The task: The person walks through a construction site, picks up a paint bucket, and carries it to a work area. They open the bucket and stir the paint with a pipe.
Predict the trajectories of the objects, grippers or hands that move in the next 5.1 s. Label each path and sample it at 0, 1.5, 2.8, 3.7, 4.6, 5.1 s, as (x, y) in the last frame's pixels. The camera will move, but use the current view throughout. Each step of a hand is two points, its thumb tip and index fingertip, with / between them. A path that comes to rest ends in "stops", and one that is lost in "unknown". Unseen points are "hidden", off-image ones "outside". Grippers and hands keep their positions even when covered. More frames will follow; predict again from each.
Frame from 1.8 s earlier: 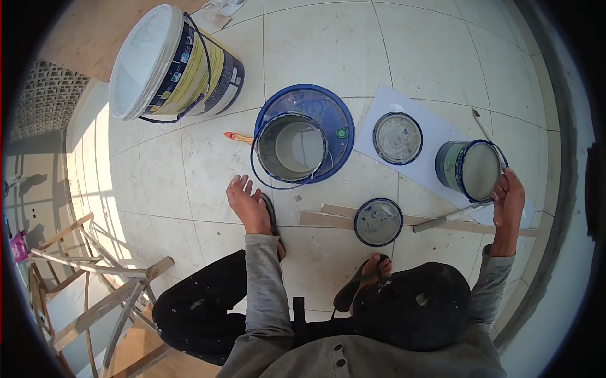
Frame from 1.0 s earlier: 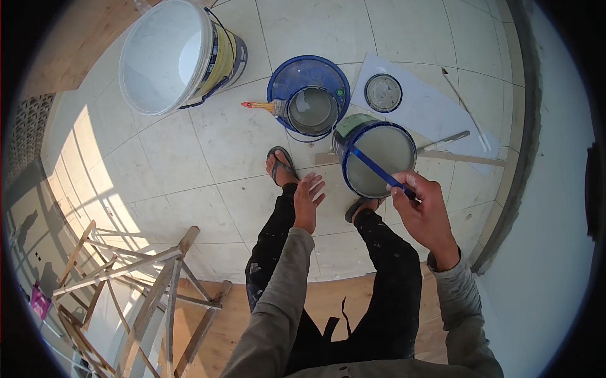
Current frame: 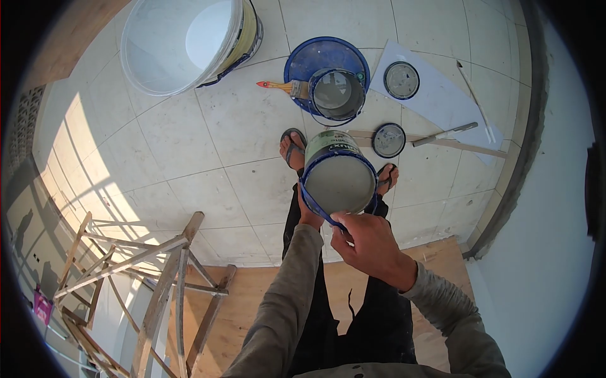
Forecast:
green-labelled paint can with blue handle: (338, 176) (337, 145) (341, 143) (336, 155) (338, 145) (343, 146)
left hand: (301, 178)/(320, 169) (297, 177)/(315, 172) (302, 178)/(318, 177) (309, 162)/(321, 156) (312, 168)/(318, 176) (324, 187)/(336, 184)
right hand: (337, 231)/(336, 218) (335, 172)/(336, 163) (342, 165)/(343, 158) (335, 186)/(337, 180) (332, 185)/(333, 174) (336, 197)/(347, 186)

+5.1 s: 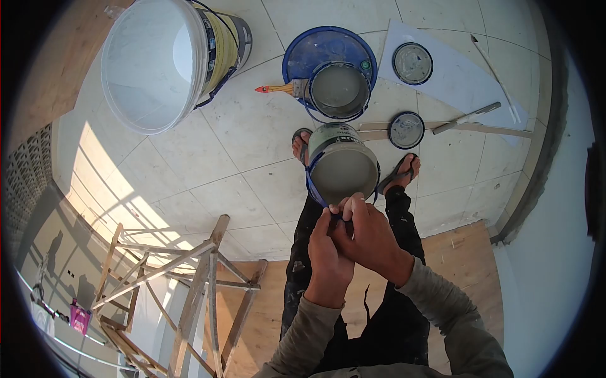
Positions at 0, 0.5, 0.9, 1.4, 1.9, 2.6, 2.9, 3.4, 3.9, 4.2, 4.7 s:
green-labelled paint can with blue handle: (342, 165) (344, 168) (347, 163) (350, 164) (354, 164) (355, 162) (355, 162) (358, 164) (343, 173) (336, 177) (333, 177)
left hand: (325, 211)/(336, 208) (331, 234)/(344, 233) (331, 231)/(343, 230) (343, 226)/(356, 229) (352, 225)/(367, 230) (349, 222)/(362, 227) (350, 222)/(364, 228) (347, 224)/(360, 231) (330, 234)/(342, 239) (321, 236)/(333, 240) (317, 239)/(330, 240)
right hand: (336, 224)/(347, 211) (369, 248)/(374, 235) (383, 190)/(393, 162) (388, 182)/(388, 147) (380, 176)/(363, 150) (396, 179)/(412, 136) (381, 164)/(390, 117) (387, 131)/(375, 106) (382, 109)/(362, 93) (400, 113)/(380, 97) (402, 114)/(379, 102)

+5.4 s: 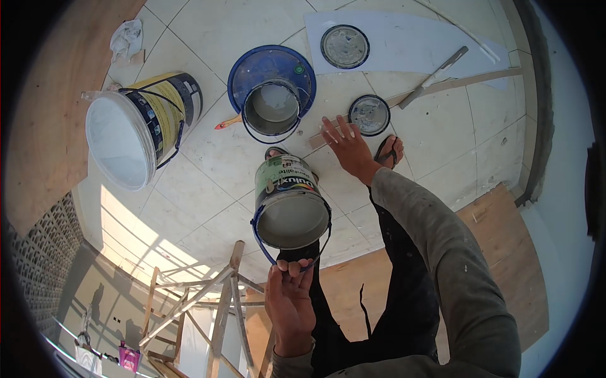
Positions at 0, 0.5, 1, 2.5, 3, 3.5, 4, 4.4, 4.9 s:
green-labelled paint can with blue handle: (291, 203) (413, 113) (428, 60) (414, 55) stops
blue paint can lid with white sticker: (345, 46) (345, 46) (345, 46) (344, 49) (347, 50) (417, 54) (433, 51) stops
left hand: (274, 267)/(285, 267) (392, 136)/(403, 138) (437, 56)/(441, 62) (345, 67)/(346, 70) (345, 67)/(341, 70) (414, 86)/(408, 82) (432, 80)/(435, 76) (432, 75)/(436, 72) (437, 80)/(435, 75)
right hand: (339, 146)/(330, 131) (395, 144)/(395, 140) (388, 147)/(386, 139) (383, 99)/(381, 96) (385, 114)/(382, 111) (451, 157)/(447, 151) (473, 117)/(468, 111) (474, 113)/(470, 107) (465, 75)/(461, 70)

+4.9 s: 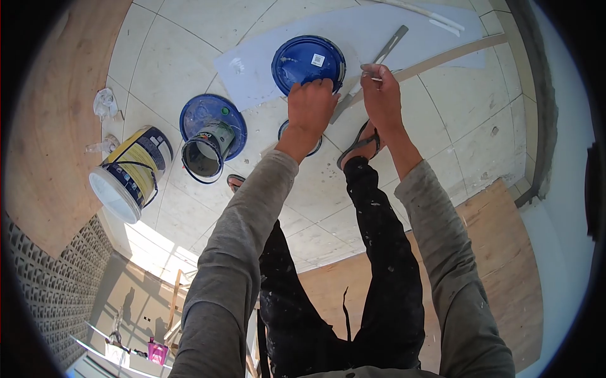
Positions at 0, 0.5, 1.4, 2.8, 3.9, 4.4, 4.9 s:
blue paint can lid with white sticker: (308, 65) (311, 69) (311, 68) (308, 66) (319, 70) (314, 67) (314, 67)
left hand: (330, 95)/(324, 90) (273, 52)/(279, 59) (269, 51)/(277, 60) (266, 78)/(270, 79) (297, 25)/(299, 39) (273, 32)/(271, 33) (291, 129)/(266, 117)
right hand: (364, 76)/(363, 69) (342, 34)/(348, 33) (315, 19)/(323, 6) (342, 41)/(365, 42) (330, 21)/(339, 12) (347, 33)/(368, 26) (364, 92)/(367, 90)

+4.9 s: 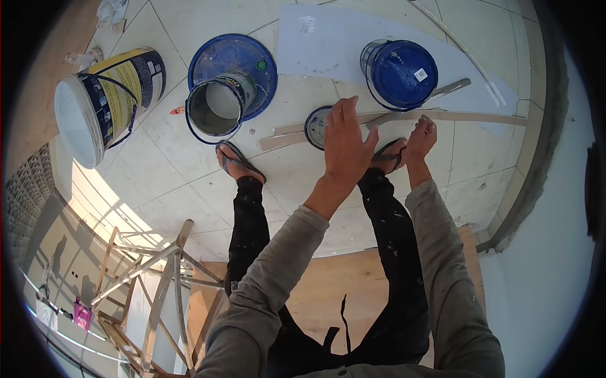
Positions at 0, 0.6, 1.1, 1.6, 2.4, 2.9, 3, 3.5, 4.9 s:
paint-smeared open can with blue rim: (220, 104) (220, 104) (220, 104) (220, 104) (220, 104) (220, 104) (220, 104) (220, 104) (158, 168)
short grey pipe: (421, 101) (421, 101) (421, 101) (428, 97) (390, 203) (267, 102) (267, 105) (275, 97) (256, 177)
left hand: (373, 126)/(351, 99) (423, 100)/(366, 69) (420, 101)/(360, 70) (423, 102)/(362, 70) (204, 248)/(199, 237) (216, 228)/(217, 217) (214, 227)/(216, 216) (224, 227)/(225, 217) (157, 206)/(152, 197)
right hand: (420, 118)/(419, 116) (409, 19)/(415, 9) (437, 37)/(446, 32) (414, 116)/(409, 107) (275, 300)/(288, 278) (177, 140)/(180, 130) (179, 141)/(182, 133) (191, 133)/(194, 126) (123, 258)/(108, 244)

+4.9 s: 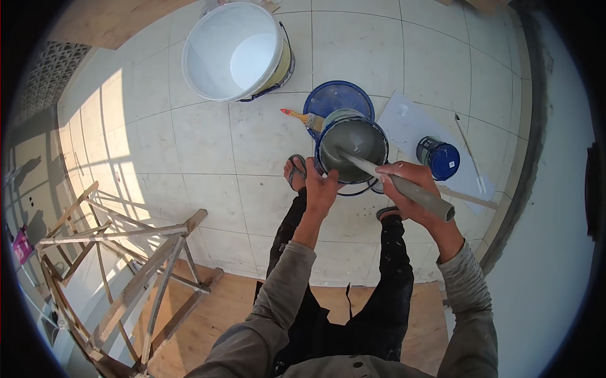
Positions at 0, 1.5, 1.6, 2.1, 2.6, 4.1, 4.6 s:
paint-smeared open can with blue rim: (352, 148) (343, 356) outside outside outside outside outside
short grey pipe: (396, 183) hidden hidden hidden hidden outside outside
left hand: (338, 171)/(326, 163) (342, 367)/(330, 356) outside outside outside outside outside
right hand: (385, 183)/(384, 169) outside outside outside outside outside outside

